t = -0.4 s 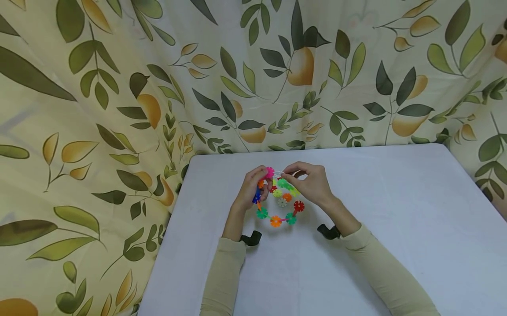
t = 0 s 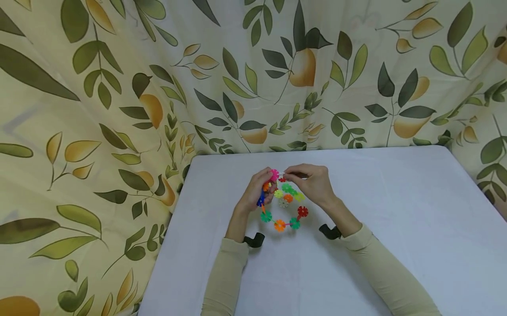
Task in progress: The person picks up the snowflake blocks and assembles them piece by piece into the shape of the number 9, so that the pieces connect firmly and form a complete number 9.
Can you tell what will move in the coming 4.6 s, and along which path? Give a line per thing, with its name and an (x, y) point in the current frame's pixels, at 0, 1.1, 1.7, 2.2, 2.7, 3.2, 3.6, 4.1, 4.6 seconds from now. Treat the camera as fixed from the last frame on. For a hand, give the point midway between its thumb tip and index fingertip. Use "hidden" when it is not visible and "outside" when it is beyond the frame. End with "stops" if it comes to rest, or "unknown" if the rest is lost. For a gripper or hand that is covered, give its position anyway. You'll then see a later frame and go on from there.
multicolored snowflake block ring: (282, 203) (281, 200) (281, 200) (282, 199) (283, 198) (285, 198) (286, 200) (287, 199) (286, 192)
right hand: (294, 176) (295, 178) (298, 179) (301, 175) (301, 175) (302, 174) (301, 175) (300, 175) (303, 169)

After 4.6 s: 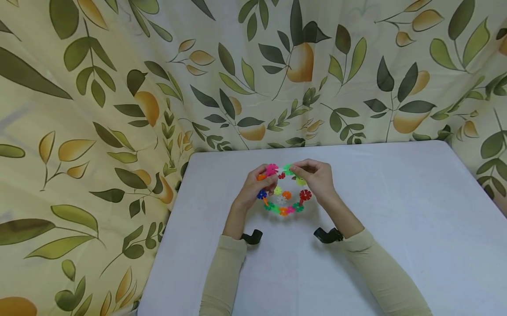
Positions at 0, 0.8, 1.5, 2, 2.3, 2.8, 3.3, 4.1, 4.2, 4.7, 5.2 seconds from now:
multicolored snowflake block ring: (284, 190) (292, 177) (289, 176) (277, 170) (274, 169) (271, 166) (269, 165) stops
white snowflake block: (280, 168) (295, 156) (293, 156) (278, 147) (275, 147) (272, 144) (271, 144) (264, 141) stops
orange snowflake block: (287, 195) (287, 195) (287, 195) (287, 195) (287, 195) (286, 195) (287, 194) (291, 181) stops
left hand: (286, 175) (293, 181) (286, 174) (273, 169) (269, 168) (266, 165) (265, 163) (259, 159) stops
right hand: (301, 166) (316, 155) (316, 153) (305, 177) (297, 196) (298, 196) (297, 195) (300, 183) stops

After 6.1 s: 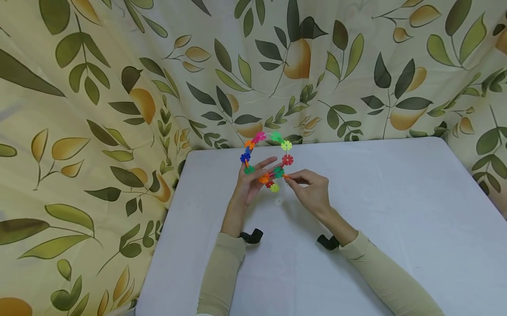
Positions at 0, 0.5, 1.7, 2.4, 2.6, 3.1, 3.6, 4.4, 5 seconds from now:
multicolored snowflake block ring: (266, 158) (270, 159) (259, 154) (252, 153) (253, 153) (256, 155) (254, 155) (256, 157) (258, 158)
white snowflake block: (269, 136) (276, 139) (257, 135) (249, 133) (249, 133) (254, 133) (251, 134) (255, 138) (257, 139)
orange snowflake block: (286, 176) (287, 177) (283, 166) (275, 164) (276, 164) (279, 168) (276, 168) (279, 170) (280, 170)
white snowflake block: (278, 201) (278, 201) (278, 201) (278, 201) (279, 201) (280, 203) (286, 182) (289, 172) (290, 171)
right hand: (295, 179) (295, 180) (299, 170) (286, 201) (287, 202) (290, 200) (295, 179) (300, 169) (301, 169)

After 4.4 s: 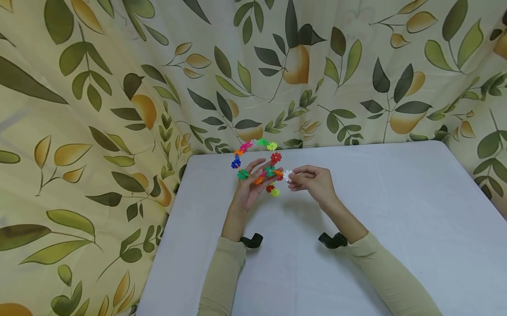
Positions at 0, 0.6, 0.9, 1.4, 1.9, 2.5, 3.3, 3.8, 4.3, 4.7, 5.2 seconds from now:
multicolored snowflake block ring: (256, 162) (258, 162) (258, 162) (253, 160) (249, 160) (252, 161) (248, 160) (246, 161) (248, 160) (246, 155) (247, 161)
white snowflake block: (254, 142) (256, 143) (255, 140) (250, 139) (246, 139) (249, 139) (246, 141) (243, 142) (244, 139) (241, 132) (243, 141)
white snowflake block: (288, 176) (289, 175) (288, 176) (284, 174) (280, 174) (282, 176) (279, 172) stops
yellow snowflake block: (275, 192) (275, 192) (275, 192) (275, 192) (275, 192) (273, 191) (281, 183) (285, 179) stops
right hand: (300, 173) (300, 173) (299, 174) (298, 171) (287, 187) (284, 192) (292, 185) (295, 182) stops

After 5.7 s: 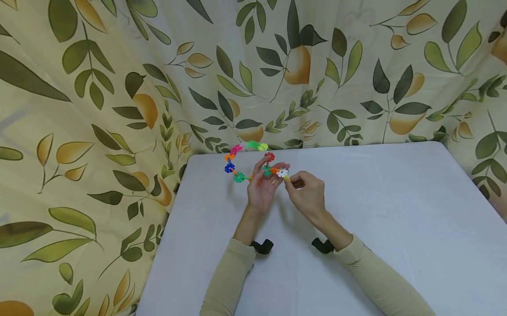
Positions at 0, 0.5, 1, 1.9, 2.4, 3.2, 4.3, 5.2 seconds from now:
multicolored snowflake block ring: (250, 162) (249, 161) (248, 163) (236, 158) (237, 158) (235, 158) (234, 160) (238, 161)
white snowflake block: (245, 146) (245, 144) (243, 144) (231, 139) (232, 139) (230, 140) (230, 143) (232, 144)
orange snowflake block: (275, 171) (275, 172) (276, 172) (262, 169) stops
white snowflake block: (283, 173) (283, 175) (283, 175) (269, 171) (269, 172) (267, 171) (265, 170) (270, 172)
yellow snowflake block: (287, 178) (286, 179) (287, 178) (273, 178) stops
left hand: (276, 163) (277, 165) (277, 165) (263, 162) (263, 162) (260, 161) (259, 160) (263, 162)
right hand: (296, 181) (296, 183) (295, 182) (283, 183) (280, 185) (283, 181) (286, 184) (287, 182)

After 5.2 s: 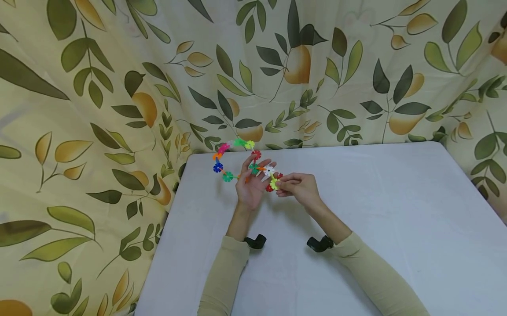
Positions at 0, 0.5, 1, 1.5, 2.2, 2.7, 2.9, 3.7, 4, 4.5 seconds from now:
multicolored snowflake block ring: (238, 161) (231, 159) (234, 157) (233, 158) (227, 161) (225, 163) stops
white snowflake block: (232, 144) (226, 143) (229, 141) (228, 141) (219, 143) (213, 148) (214, 148) (217, 149) (218, 147) (216, 151)
orange snowflake block: (262, 169) (255, 168) (258, 168) (257, 168) (253, 167) (251, 164) (252, 164) stops
white snowflake block: (269, 171) (262, 169) (265, 170) (264, 169) (260, 168) (258, 162) (259, 162) stops
yellow snowflake block: (273, 177) (266, 176) (268, 177) (268, 176) (264, 174) (263, 167) (265, 167) (269, 166) stops
yellow snowflake block: (275, 183) (269, 183) (271, 184) (271, 183) (268, 179) (269, 172) (270, 172) (274, 170) stops
red snowflake block: (269, 188) (269, 188) (269, 189) (269, 190) (272, 187) (273, 182) (274, 179) (277, 178) stops
left hand: (263, 162) (256, 160) (256, 159) (259, 160) (254, 160) (250, 160) (252, 160) (255, 164) (255, 165) (261, 163)
right hand: (286, 181) (285, 180) (278, 186) (279, 188) (282, 191) (282, 188) (283, 185) (284, 184) stops

